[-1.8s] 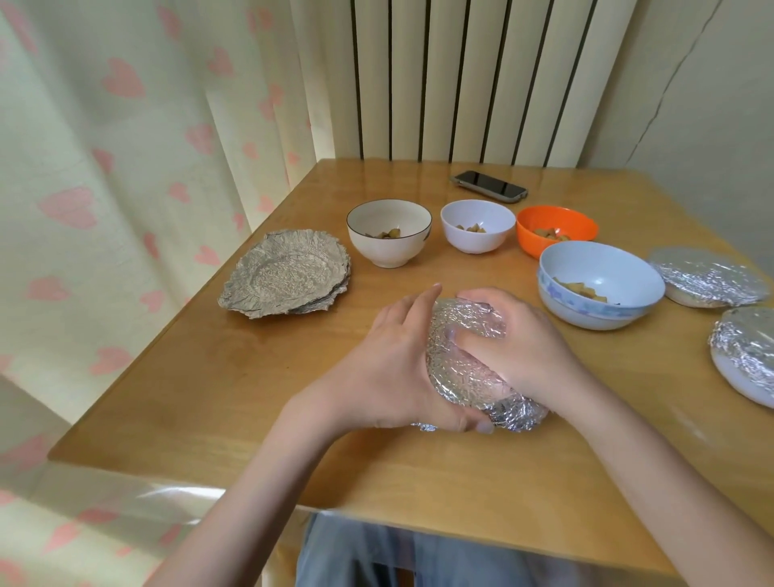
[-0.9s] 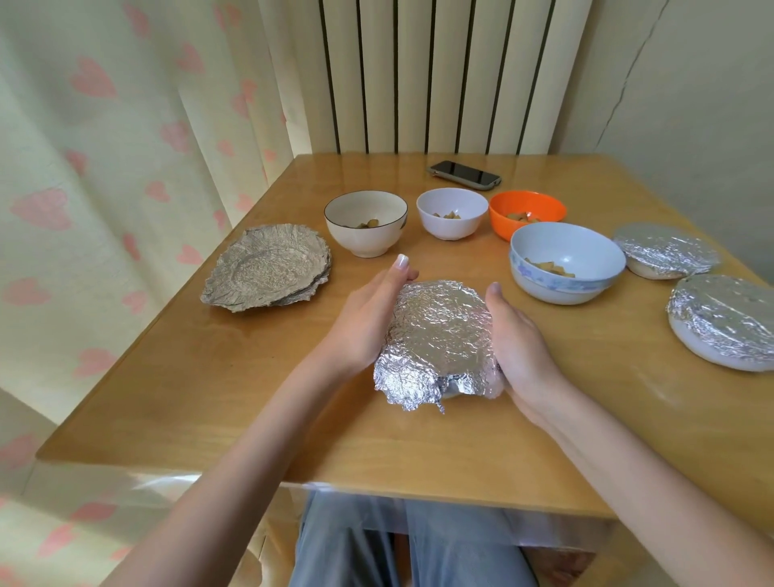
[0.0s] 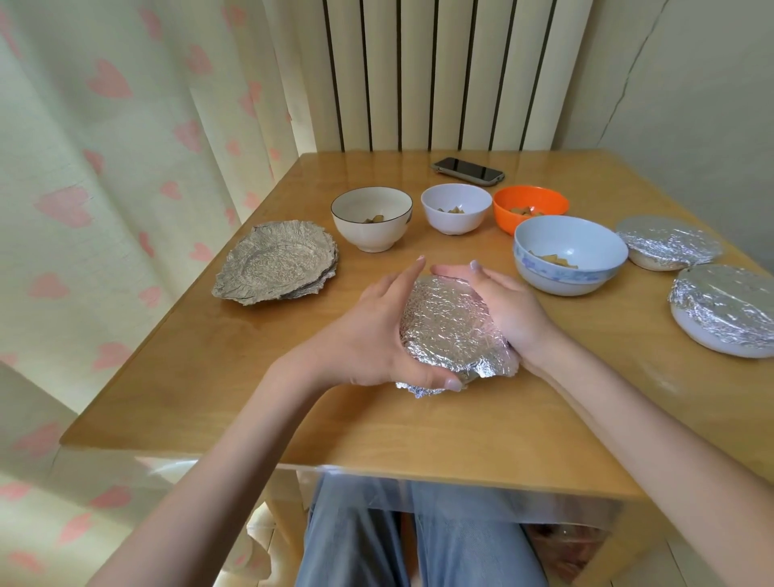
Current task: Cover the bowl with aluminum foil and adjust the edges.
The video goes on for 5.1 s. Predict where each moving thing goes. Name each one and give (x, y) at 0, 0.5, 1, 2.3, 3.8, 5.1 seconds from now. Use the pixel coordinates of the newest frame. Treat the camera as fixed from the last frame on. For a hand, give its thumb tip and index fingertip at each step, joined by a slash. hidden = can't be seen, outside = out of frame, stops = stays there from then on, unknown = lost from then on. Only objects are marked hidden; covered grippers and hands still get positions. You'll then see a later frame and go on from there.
left hand: (457, 390)/(427, 253) (436, 396)/(424, 243) (490, 385)/(391, 263) (401, 228)/(417, 223) (358, 267)/(410, 281) (368, 249)/(402, 266)
right hand: (464, 261)/(433, 270) (495, 276)/(497, 261) (477, 268)/(454, 257) (502, 271)/(490, 264) (479, 238)/(436, 278) (485, 247)/(442, 277)

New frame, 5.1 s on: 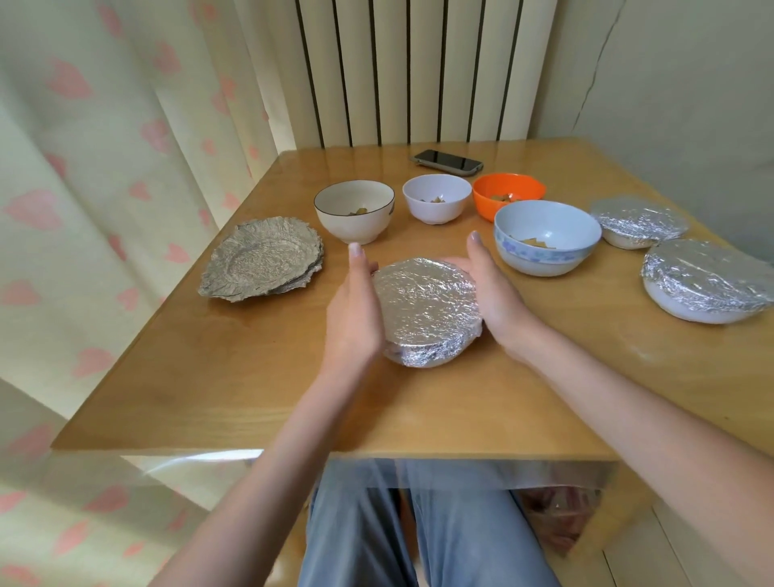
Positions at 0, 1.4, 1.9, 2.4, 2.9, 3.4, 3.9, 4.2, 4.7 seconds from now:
foil-covered bowl: (424, 311) (412, 312) (427, 299) (427, 300) (416, 300) (418, 295) (429, 298) stops
left hand: (352, 238)/(386, 254) (364, 229)/(417, 261) (356, 236)/(392, 254) (375, 228)/(404, 243) (356, 219)/(388, 236) (350, 238)/(386, 252) (420, 351)/(496, 225) (418, 355)/(490, 291) (422, 352)/(489, 291)
right hand: (466, 231)/(427, 264) (480, 271)/(474, 258) (460, 210)/(426, 248) (437, 214)/(411, 249) (485, 265)/(477, 254) (472, 220)/(423, 246) (444, 346)/(475, 334) (442, 338)/(472, 328) (444, 320)/(475, 327)

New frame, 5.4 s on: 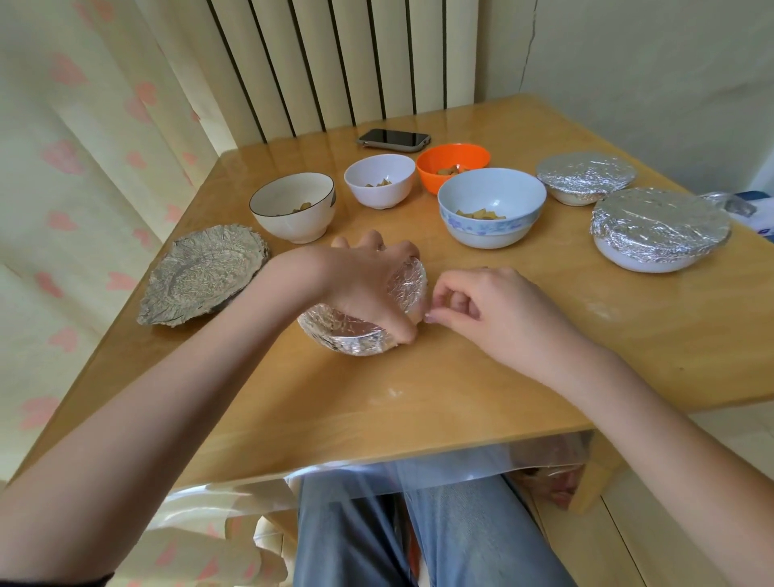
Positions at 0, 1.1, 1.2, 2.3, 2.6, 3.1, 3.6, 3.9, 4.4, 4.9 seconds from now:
foil-covered bowl: (364, 303) (369, 305) (370, 305) (354, 304) stops
left hand: (408, 344)/(422, 257) (384, 364)/(435, 276) (383, 362)/(434, 273) (360, 375)/(417, 264) (362, 368)/(412, 268) (362, 368)/(415, 268) (364, 369)/(416, 268) (399, 342)/(432, 275) (393, 342)/(425, 292) (390, 346)/(422, 269)
right hand: (420, 315)/(437, 309) (402, 327)/(429, 318) (401, 325)/(438, 309) (367, 336)/(407, 310) (381, 327)/(413, 321) (387, 324)/(425, 315) (396, 311)/(419, 291) (398, 322)/(405, 301) (397, 316)/(412, 305) (402, 313)/(414, 298)

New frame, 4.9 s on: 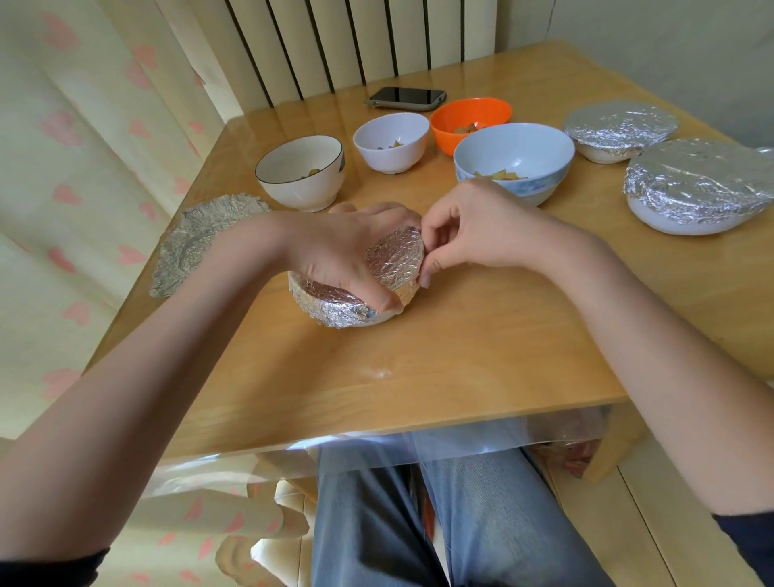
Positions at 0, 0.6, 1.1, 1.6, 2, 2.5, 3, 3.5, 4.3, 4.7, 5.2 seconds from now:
foil-covered bowl: (357, 274) (348, 278) (352, 278) (342, 290) (345, 287) (344, 287) (344, 287) (332, 291) stops
left hand: (402, 317)/(435, 236) (421, 292)/(403, 227) (379, 337)/(437, 254) (436, 286)/(397, 202) (362, 353)/(425, 262) (362, 352)/(423, 262) (362, 353)/(423, 258) (393, 342)/(397, 237) (361, 350)/(411, 253) stops
right hand: (414, 283)/(427, 266) (421, 288)/(433, 255) (386, 306)/(422, 290) (397, 333)/(426, 290) (363, 325)/(406, 305) (376, 315)/(405, 314) (381, 311)/(425, 308) (393, 268)/(422, 272) (388, 303)/(411, 295) (390, 295)/(408, 296) (401, 298)/(408, 274)

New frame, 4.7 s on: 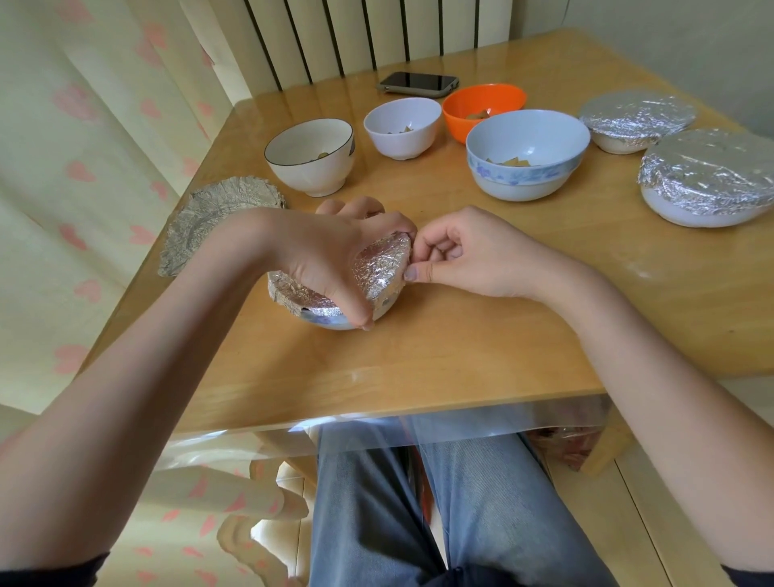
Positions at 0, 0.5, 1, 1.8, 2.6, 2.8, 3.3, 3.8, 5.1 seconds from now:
left hand: (369, 334)/(421, 238) (368, 335)/(423, 238) (366, 338)/(411, 221) (400, 328)/(395, 199) (338, 355)/(404, 223) (340, 360)/(404, 222) (304, 339)/(376, 206) (379, 340)/(355, 189) (346, 340)/(412, 232)
right hand: (399, 279)/(417, 280) (410, 283)/(418, 259) (412, 258)/(410, 249) (433, 255)/(417, 236) (376, 306)/(396, 262) (378, 298)/(399, 262) (416, 290)/(389, 240) (427, 272)/(361, 233) (353, 303)/(390, 285)

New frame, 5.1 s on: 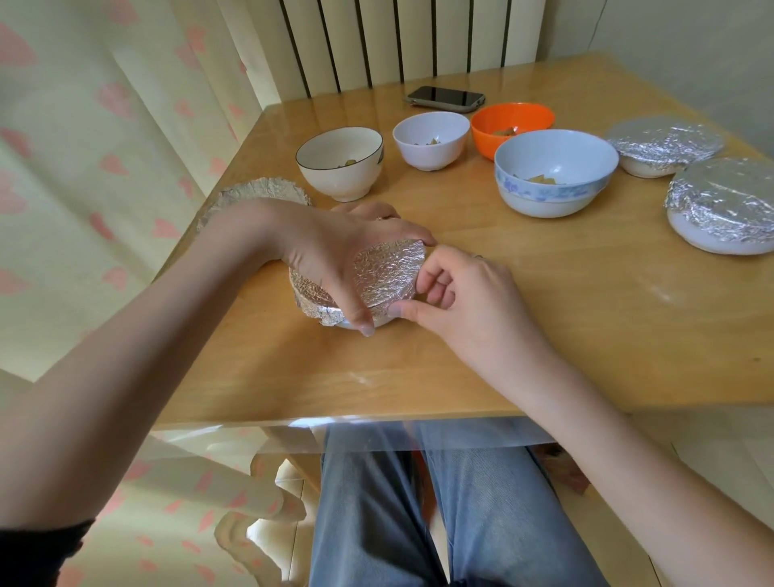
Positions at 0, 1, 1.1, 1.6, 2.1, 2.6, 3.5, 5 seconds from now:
foil-covered bowl: (360, 275) (345, 275) (345, 275) (346, 277) (343, 279) (339, 282) (339, 285) (339, 288)
left hand: (370, 342)/(439, 241) (402, 328)/(407, 210) (344, 346)/(402, 194) (346, 339)/(414, 225) (351, 341)/(411, 222) (371, 332)/(391, 223) (351, 359)/(416, 244) (332, 360)/(416, 262)
right hand: (379, 307)/(416, 291) (417, 324)/(437, 303) (390, 330)/(422, 310) (366, 316)/(409, 303) (366, 302)/(358, 297) (381, 295)/(378, 293) (356, 349)/(392, 332) (366, 308)/(403, 330)

